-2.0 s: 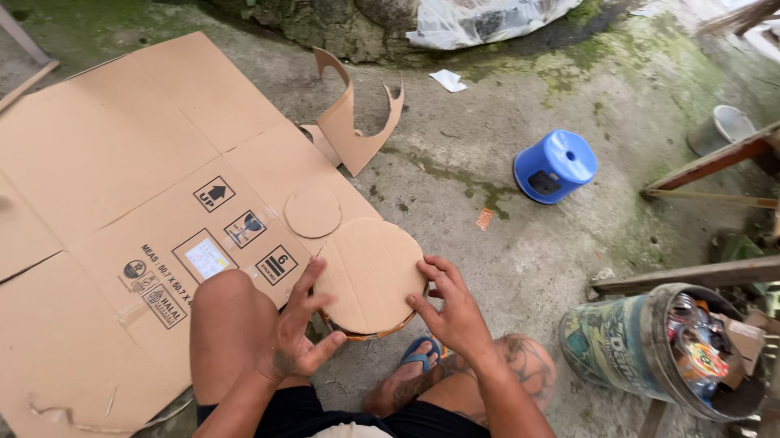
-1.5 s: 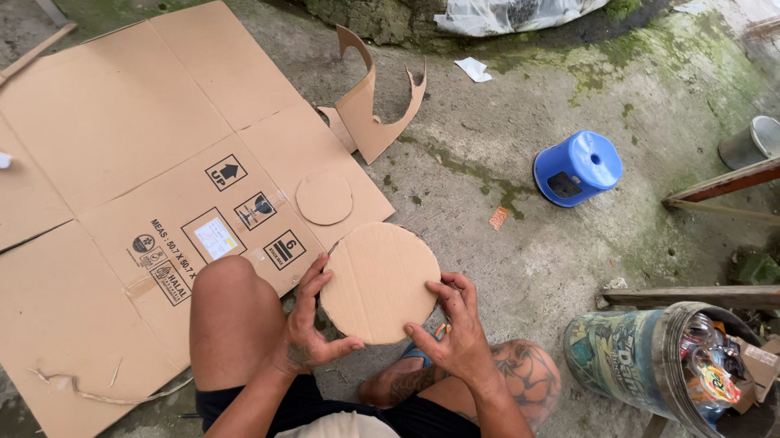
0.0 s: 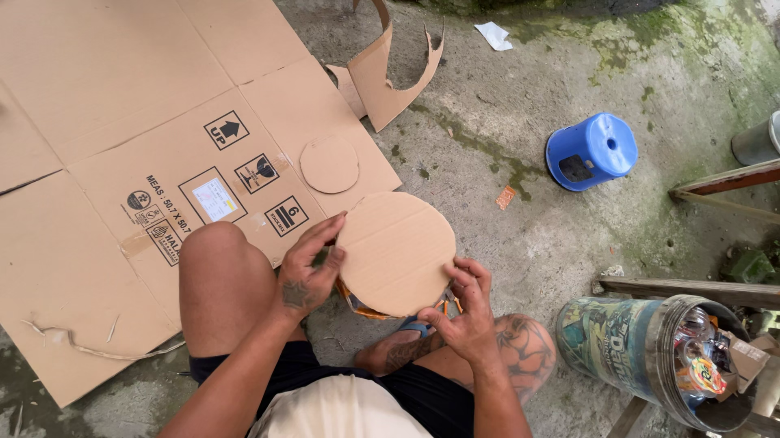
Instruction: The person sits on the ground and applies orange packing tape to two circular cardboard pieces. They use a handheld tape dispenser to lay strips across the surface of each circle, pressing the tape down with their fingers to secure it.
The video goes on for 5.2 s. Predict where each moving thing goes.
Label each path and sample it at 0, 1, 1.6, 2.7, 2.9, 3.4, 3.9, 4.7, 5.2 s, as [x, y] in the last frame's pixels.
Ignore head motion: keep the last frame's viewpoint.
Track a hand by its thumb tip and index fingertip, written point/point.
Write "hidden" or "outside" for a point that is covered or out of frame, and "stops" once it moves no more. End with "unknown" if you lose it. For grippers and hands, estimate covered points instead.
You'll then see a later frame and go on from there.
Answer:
large cardboard circle: [395, 253] [392, 251] [393, 256] [449, 209] [400, 250] [392, 253] stops
left hand: [346, 247]/[345, 218] [345, 230]/[354, 202] [347, 235]/[356, 208] [329, 263]/[321, 228] [362, 304]/[349, 236] [359, 313]/[346, 228] [344, 284]/[345, 221] [355, 275]/[353, 218] [355, 289]/[348, 209]
right hand: [418, 316]/[444, 265] [406, 322]/[437, 267] [406, 315]/[441, 269] [485, 261]/[510, 233] [439, 300]/[476, 259] [424, 306]/[452, 256] [415, 314]/[441, 267] [417, 310]/[442, 255] [418, 312]/[441, 256]

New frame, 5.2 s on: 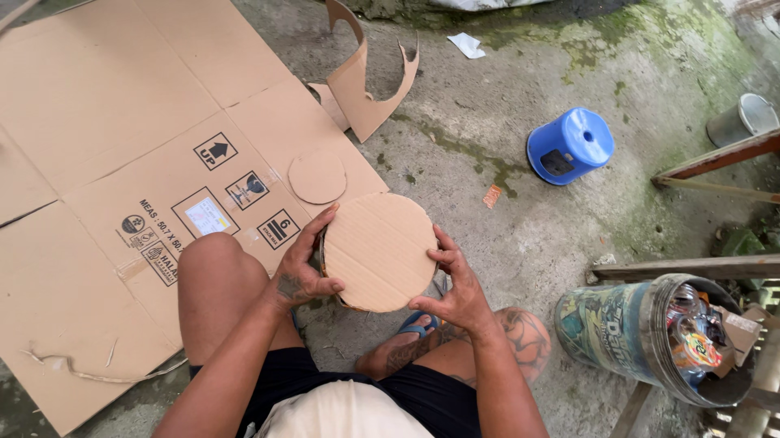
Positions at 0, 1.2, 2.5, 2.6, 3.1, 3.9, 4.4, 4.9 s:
left hand: [345, 289]/[334, 213] [335, 270]/[331, 219] [333, 233]/[341, 198] [334, 232]/[343, 200] [331, 231]/[341, 203] [329, 292]/[313, 259] [343, 306]/[331, 280] [345, 297]/[328, 258]
right hand: [410, 308]/[427, 251] [413, 305]/[431, 235] [394, 317]/[434, 237] [396, 316]/[434, 237] [405, 309]/[437, 239] [429, 226]/[415, 213] [404, 238]/[404, 220] [428, 228]/[420, 207]

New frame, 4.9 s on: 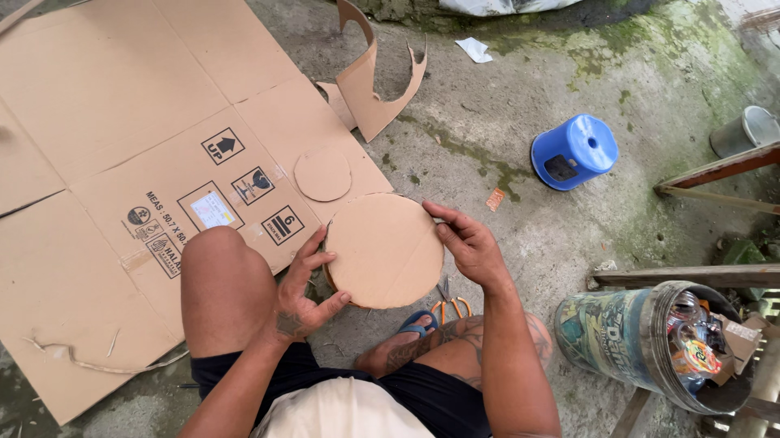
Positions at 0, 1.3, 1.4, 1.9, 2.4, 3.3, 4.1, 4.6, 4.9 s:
left hand: [349, 293]/[334, 253] [365, 309]/[335, 249] [358, 308]/[332, 246] [347, 304]/[333, 255] [339, 296]/[315, 230] [335, 227]/[351, 198] [333, 220]/[350, 192] [320, 209]/[336, 182] [331, 213]/[352, 192]
right hand: [433, 227]/[426, 207] [421, 218]/[429, 211] [420, 219]/[427, 213] [423, 226]/[425, 216] [440, 224]/[437, 211] [446, 273]/[446, 222] [448, 278]/[447, 232] [455, 281]/[458, 237] [441, 273]/[446, 237]

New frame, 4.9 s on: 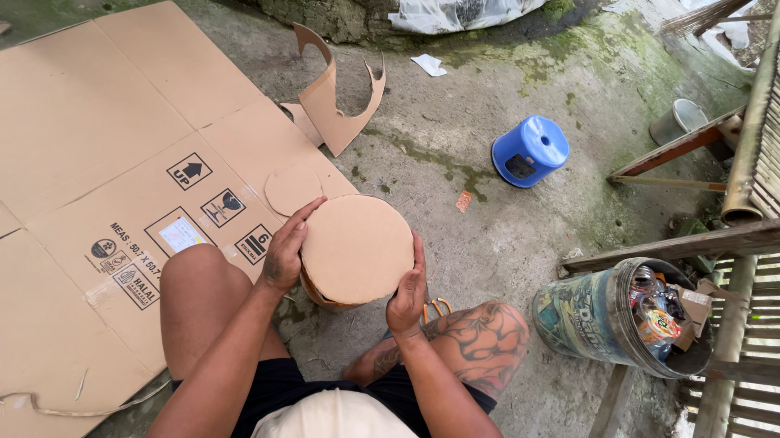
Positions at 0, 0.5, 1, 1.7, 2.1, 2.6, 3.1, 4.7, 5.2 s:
left hand: [303, 223]/[322, 202] [301, 235]/[313, 208] [297, 246]/[307, 220] [293, 246]/[304, 222] [290, 245]/[301, 218] [293, 242]/[302, 218] [286, 243]/[295, 213] outside outside
right hand: [414, 270]/[417, 237] [415, 260]/[416, 236] [419, 265]/[415, 239] [419, 272]/[415, 239] [422, 280]/[423, 238] [414, 277]/[418, 241] [429, 277]/[430, 238] unknown

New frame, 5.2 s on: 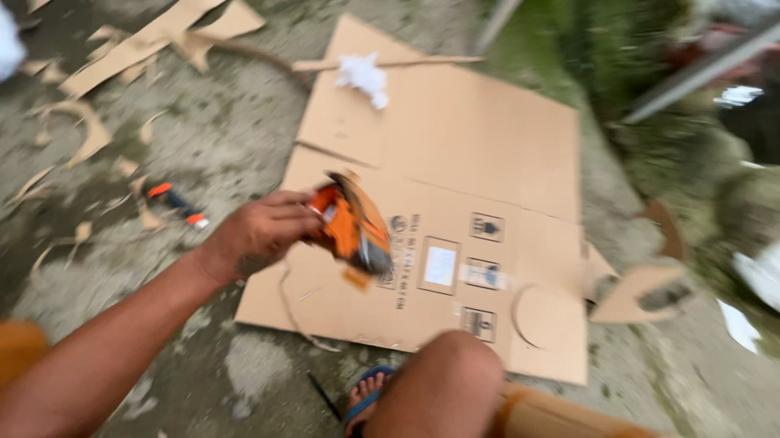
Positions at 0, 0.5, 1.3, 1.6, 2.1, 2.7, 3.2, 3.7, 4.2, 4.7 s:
orange tape dispenser: [351, 226] outside outside outside outside outside outside outside outside outside
left hand: [299, 227]/[316, 224] outside outside outside [654, 370]/[638, 368] [624, 361]/[613, 361] [595, 362]/[586, 361] [585, 381]/[581, 379] [567, 372]/[582, 378] outside

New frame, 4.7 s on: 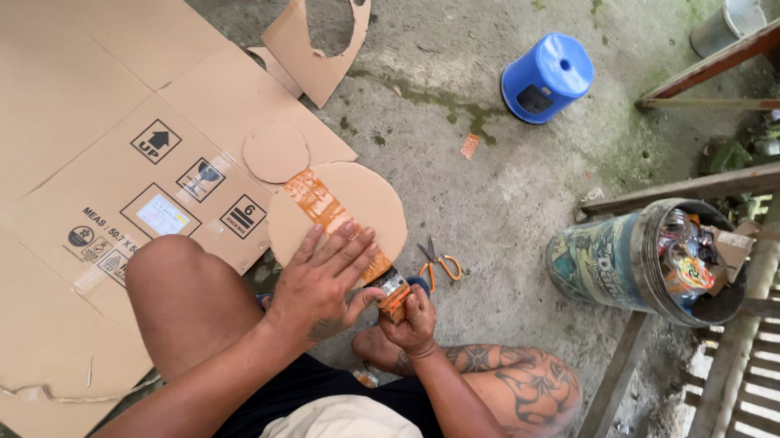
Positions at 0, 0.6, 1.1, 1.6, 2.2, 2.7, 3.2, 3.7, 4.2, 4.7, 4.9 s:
large cardboard circle: [336, 221] [336, 221] [336, 221] [341, 219] [343, 236] [338, 245] stops
orange tape dispenser: [392, 296] [405, 302] [458, 243] [459, 203] [442, 156] [422, 348] [404, 382] [382, 388] [371, 384] [407, 379] [404, 368]
left hand: [377, 292]/[371, 247] [378, 268]/[369, 241] [394, 279]/[396, 223] [274, 147]/[323, 152] [305, 258]/[275, 218] [358, 336]/[362, 287] [365, 355]/[376, 354] [354, 337]/[356, 345] [355, 324]/[353, 329] [297, 151]/[294, 159] [307, 147]/[303, 155]
right hand: [388, 305]/[413, 292] [409, 325]/[410, 289] [437, 253]/[483, 235] [428, 208]/[468, 207] [427, 180]/[464, 154] [424, 375]/[450, 367] [406, 406]/[419, 411] [396, 418]/[393, 410] [388, 417]/[387, 397] [412, 409]/[419, 379] [407, 406]/[417, 370]

